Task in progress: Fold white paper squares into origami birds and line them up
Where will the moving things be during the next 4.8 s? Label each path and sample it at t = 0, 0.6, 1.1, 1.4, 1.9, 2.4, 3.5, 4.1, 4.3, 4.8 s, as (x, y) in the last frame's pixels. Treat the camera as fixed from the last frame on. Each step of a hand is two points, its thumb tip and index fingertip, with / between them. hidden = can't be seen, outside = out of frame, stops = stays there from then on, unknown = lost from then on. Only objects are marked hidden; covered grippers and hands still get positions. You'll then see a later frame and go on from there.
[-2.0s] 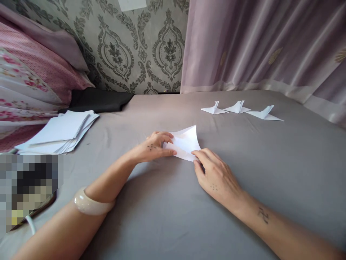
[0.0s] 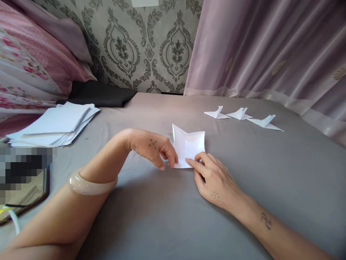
left hand: (164, 167)/(178, 174) (185, 152)/(187, 157) (194, 146)/(200, 151) (193, 146)/(200, 150) (185, 149)/(190, 151) (167, 154)/(172, 157) (175, 157)/(178, 162) (177, 160)/(179, 162) (184, 157)/(182, 161) (189, 159)/(184, 165)
right hand: (201, 171)/(186, 162) (198, 171)/(187, 165) (189, 167)/(188, 167) (187, 167)/(191, 168) (189, 165)/(190, 166) (194, 161)/(186, 161) (190, 161)/(185, 163) (191, 159)/(187, 162) (196, 156)/(190, 155) (208, 169)/(203, 174)

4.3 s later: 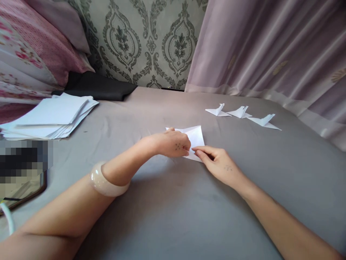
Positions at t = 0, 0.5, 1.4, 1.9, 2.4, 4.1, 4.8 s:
white origami paper being folded: (192, 139) (194, 141) (195, 141) (193, 140) (191, 142) (193, 143) (198, 148)
left hand: (187, 153)/(184, 157) (191, 155)/(186, 160) (191, 152)/(185, 155) (192, 154)/(186, 154) (179, 156)/(178, 155) unknown
right hand: (199, 151)/(192, 151) (210, 165)/(205, 169) (208, 162)/(209, 169) (208, 166)/(195, 164) (197, 171)/(190, 158) (194, 172)/(190, 157) (193, 173)/(189, 157)

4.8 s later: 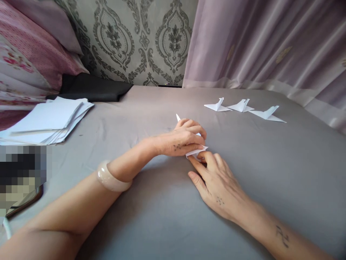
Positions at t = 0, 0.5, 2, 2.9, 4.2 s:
white origami paper being folded: (196, 147) (197, 149) (203, 134) (254, 143) (252, 150)
left hand: (203, 148)/(200, 152) (207, 150)/(204, 155) (192, 157)/(197, 153) (199, 148)/(214, 149) (217, 147)/(216, 155)
right hand: (192, 173)/(188, 156) (193, 174)/(187, 159) (200, 168)/(194, 153) (236, 163)/(222, 149) (221, 158)/(215, 155)

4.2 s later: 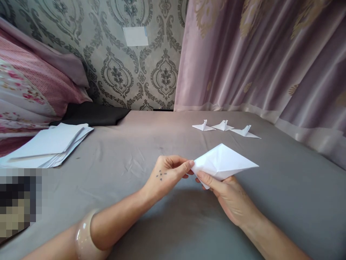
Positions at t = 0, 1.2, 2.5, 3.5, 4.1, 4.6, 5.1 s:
white origami paper being folded: (222, 163) (198, 152) (192, 157) (191, 150) (173, 157) (174, 162) (178, 156)
left hand: (196, 162)/(197, 169) (183, 158)/(187, 164) (193, 166)/(194, 174) (194, 167)/(197, 172) (195, 170)/(198, 172) unknown
right hand: (200, 171)/(197, 169) (198, 166)/(193, 171) (203, 166)/(201, 174) (211, 166)/(207, 166) (213, 175)/(213, 169) (216, 182)/(215, 174) (219, 181)/(214, 175)

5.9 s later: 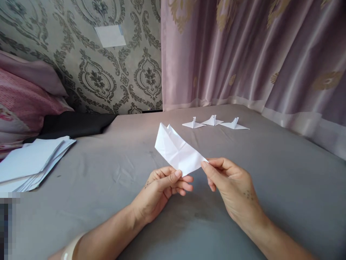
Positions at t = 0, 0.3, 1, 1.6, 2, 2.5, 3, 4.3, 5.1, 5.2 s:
white origami paper being folded: (178, 152) (179, 155) (169, 160) (175, 160) (175, 159) (166, 161) (165, 166) (185, 159) stops
left hand: (183, 171)/(186, 179) (181, 173)/(183, 176) (186, 172)/(185, 180) (189, 178)/(188, 185) (187, 179)/(189, 184) (188, 178)/(190, 184) (191, 180)/(195, 191) (170, 160)/(170, 165) (173, 162)/(170, 166) (172, 162)/(170, 166)
right hand: (201, 162)/(205, 168) (197, 162)/(203, 167) (190, 167)/(195, 174) (196, 163)/(201, 170) (196, 163)/(202, 169) (192, 171)/(199, 158) (188, 176)/(197, 199) (198, 160)/(196, 165) (205, 158)/(203, 165) (206, 158)/(203, 165)

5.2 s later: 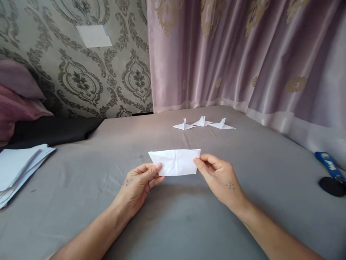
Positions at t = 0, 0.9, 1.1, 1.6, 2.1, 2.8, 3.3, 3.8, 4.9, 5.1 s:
white origami paper being folded: (175, 162) (173, 175) (175, 175) (175, 175) (175, 174) (175, 175) (175, 175) (177, 166) (177, 171) (176, 173)
left hand: (163, 165)/(160, 169) (160, 175)/(157, 177) (158, 177)/(164, 177) (163, 182)/(166, 189) (162, 181)/(160, 169) (160, 178)/(159, 164) (162, 179)/(167, 169) (171, 177)/(175, 175) (164, 175)/(160, 174) (162, 178)/(166, 174)
right hand: (195, 159)/(193, 166) (189, 172)/(193, 170) (189, 172)/(192, 173) (203, 180)/(190, 173) (190, 177)/(191, 164) (193, 170)/(190, 166) (191, 180)/(191, 163) (196, 162)/(194, 162) (192, 168)/(196, 156) (192, 172)/(189, 170)

